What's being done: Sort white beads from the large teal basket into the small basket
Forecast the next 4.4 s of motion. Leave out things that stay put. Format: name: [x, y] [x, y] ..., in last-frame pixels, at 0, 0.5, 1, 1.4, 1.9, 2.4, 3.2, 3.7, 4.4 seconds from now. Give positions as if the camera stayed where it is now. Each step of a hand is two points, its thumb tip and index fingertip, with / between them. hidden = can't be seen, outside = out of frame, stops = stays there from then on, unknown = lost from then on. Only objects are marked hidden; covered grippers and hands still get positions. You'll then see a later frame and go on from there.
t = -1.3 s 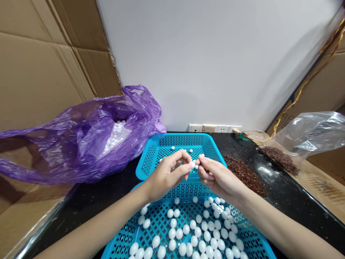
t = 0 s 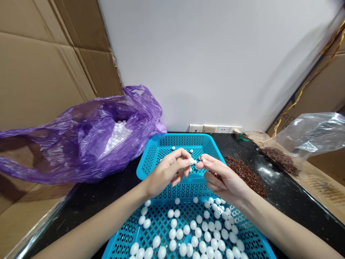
left hand: [194, 159]/[191, 164] [196, 164]/[194, 168] [197, 166]/[194, 169] [198, 168]/[195, 172] [193, 159]/[191, 160] [193, 190]/[194, 191] [185, 200]/[183, 206] [184, 158]/[191, 160] [191, 168]/[196, 169]
right hand: [204, 161]/[204, 164] [203, 164]/[204, 168] [202, 164]/[204, 169] [200, 165]/[203, 168] [205, 155]/[204, 164] [206, 155]/[209, 163] [205, 156]/[204, 160] [200, 163]/[195, 166] [201, 216]/[188, 223]

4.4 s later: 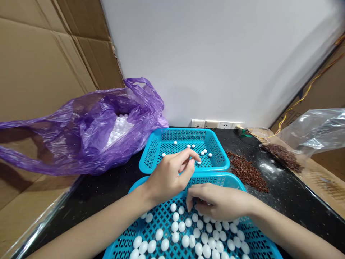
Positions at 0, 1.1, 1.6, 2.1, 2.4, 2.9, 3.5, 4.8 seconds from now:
white bead: hidden hidden hidden hidden [185, 155] [187, 154] [192, 154] [201, 159]
left hand: [193, 162]/[199, 163] [186, 156]/[194, 159] [187, 156]/[195, 160] [184, 156]/[194, 154] [189, 155]/[196, 144] [192, 156]/[196, 145] [197, 156]/[194, 149] [202, 165]/[195, 157]
right hand: [202, 208]/[190, 215] [189, 194]/[174, 193] [189, 202]/[172, 201] [200, 198]/[182, 204] [195, 198]/[197, 203] [201, 199]/[201, 211] [191, 193]/[188, 201] [212, 163]/[217, 163]

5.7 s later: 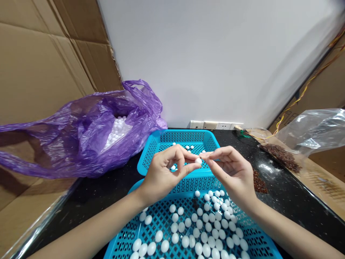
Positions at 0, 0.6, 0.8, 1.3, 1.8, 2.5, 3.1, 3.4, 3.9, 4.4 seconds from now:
white bead: [198, 161] [197, 159] [187, 149] hidden hidden hidden hidden hidden hidden hidden
white bead: hidden hidden hidden hidden hidden [184, 210] [204, 198] [200, 179] [191, 154] [199, 164]
left hand: [197, 165]/[180, 174] [196, 161]/[184, 157] [188, 151]/[183, 151] [188, 168]/[195, 170] [188, 209]/[180, 211] [185, 212]/[186, 213] [203, 203]/[206, 202] [199, 180]/[201, 178] [191, 162]/[191, 152] [200, 169]/[198, 165]
right hand: [209, 162]/[211, 160] [209, 161]/[208, 157] [205, 163]/[202, 155] [200, 195]/[193, 198] [201, 200]/[200, 204] [199, 197]/[200, 202] [198, 197]/[194, 205] [191, 197]/[194, 200] [194, 169]/[195, 171] [203, 157]/[203, 161]

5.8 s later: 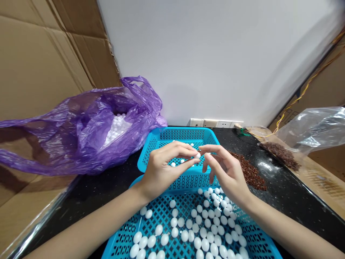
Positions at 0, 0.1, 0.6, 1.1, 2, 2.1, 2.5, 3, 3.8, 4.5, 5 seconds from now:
white bead: [197, 155] [198, 155] [195, 150] [194, 149] [193, 149] [193, 149] [190, 146] [193, 151] [186, 146] [158, 148] [158, 148]
left hand: [197, 162]/[198, 160] [197, 161]/[199, 159] [190, 157]/[199, 152] [187, 158]/[198, 153] [191, 155]/[193, 149] [191, 155]/[193, 149] [190, 153]/[189, 140] [190, 156]/[195, 149] [184, 151]/[189, 150] [187, 207]/[196, 218] [174, 223]/[186, 223]
right hand: [206, 157]/[199, 152] [207, 157]/[198, 152] [209, 157]/[197, 148] [206, 160]/[194, 149] [208, 158]/[197, 145] [208, 159]/[196, 146] [204, 162]/[195, 145] [201, 162]/[196, 149] [201, 166]/[199, 166] [199, 198]/[192, 204] [201, 202]/[197, 202]

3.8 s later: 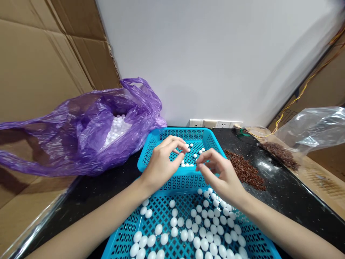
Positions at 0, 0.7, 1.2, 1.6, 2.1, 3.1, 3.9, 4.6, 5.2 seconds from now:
white bead: [186, 147] [158, 149] stops
white bead: hidden hidden hidden hidden [180, 205] [179, 213] [184, 211] [192, 153] [196, 155]
left hand: [184, 151]/[188, 151] [186, 207]/[195, 219] [174, 224]/[186, 224] [171, 214]/[181, 211] [178, 210]/[182, 213] [179, 224]/[183, 223] [185, 221]/[189, 217] [194, 158]/[193, 151] [196, 160]/[197, 152]
right hand: [200, 166]/[199, 167] [198, 198]/[191, 204] [201, 202]/[196, 203] [201, 200]/[195, 205] [203, 203]/[193, 208] [201, 201]/[192, 204] [195, 168]/[195, 166] [206, 152]/[208, 147] [204, 155]/[207, 150]

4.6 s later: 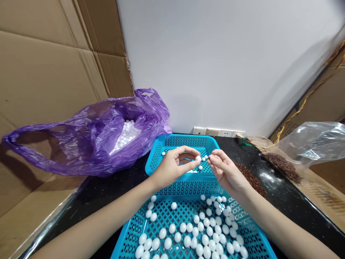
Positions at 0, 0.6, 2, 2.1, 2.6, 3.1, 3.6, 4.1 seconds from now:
white bead: [198, 159] [202, 161] [204, 168] [204, 168] [187, 155] hidden hidden hidden
left hand: [200, 164]/[199, 157] [202, 166]/[203, 158] [204, 172]/[198, 167] [204, 171]/[198, 167] [188, 157]/[189, 153] [194, 186]/[187, 191] [185, 200]/[178, 203] [180, 207]/[181, 204]
right hand: [211, 159]/[214, 154] [210, 162]/[212, 157] [208, 168]/[207, 162] [208, 168]/[208, 162] [198, 177]/[201, 179] [205, 201]/[201, 203] [201, 199]/[201, 201] [206, 200]/[202, 202]

